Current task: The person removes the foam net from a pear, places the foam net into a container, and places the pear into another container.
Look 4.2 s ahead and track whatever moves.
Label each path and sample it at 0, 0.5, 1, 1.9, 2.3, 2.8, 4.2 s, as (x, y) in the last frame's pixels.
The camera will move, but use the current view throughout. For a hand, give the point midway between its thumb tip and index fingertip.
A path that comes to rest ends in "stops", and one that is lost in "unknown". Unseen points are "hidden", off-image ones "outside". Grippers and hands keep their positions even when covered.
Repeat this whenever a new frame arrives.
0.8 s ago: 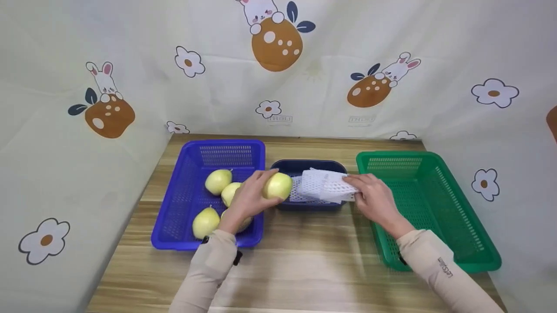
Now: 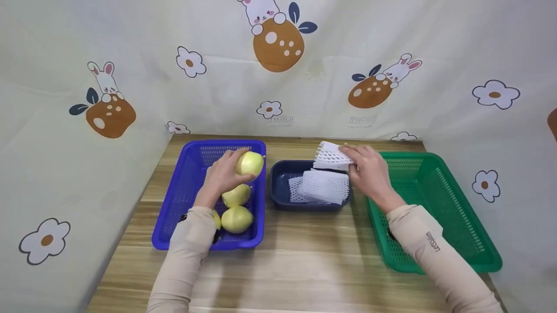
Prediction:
yellow-green pear: (250, 164) (240, 162) (233, 161) (224, 177) (218, 184) (213, 192) (213, 196)
white foam net sleeve: (332, 156) (326, 144) (322, 139) (314, 147) (309, 156) (304, 169) (308, 174)
left hand: (249, 165) (239, 163) (233, 162) (224, 176) (219, 183) (210, 194) (211, 199)
right hand: (344, 156) (337, 145) (333, 138) (324, 148) (319, 156) (308, 172) (309, 180)

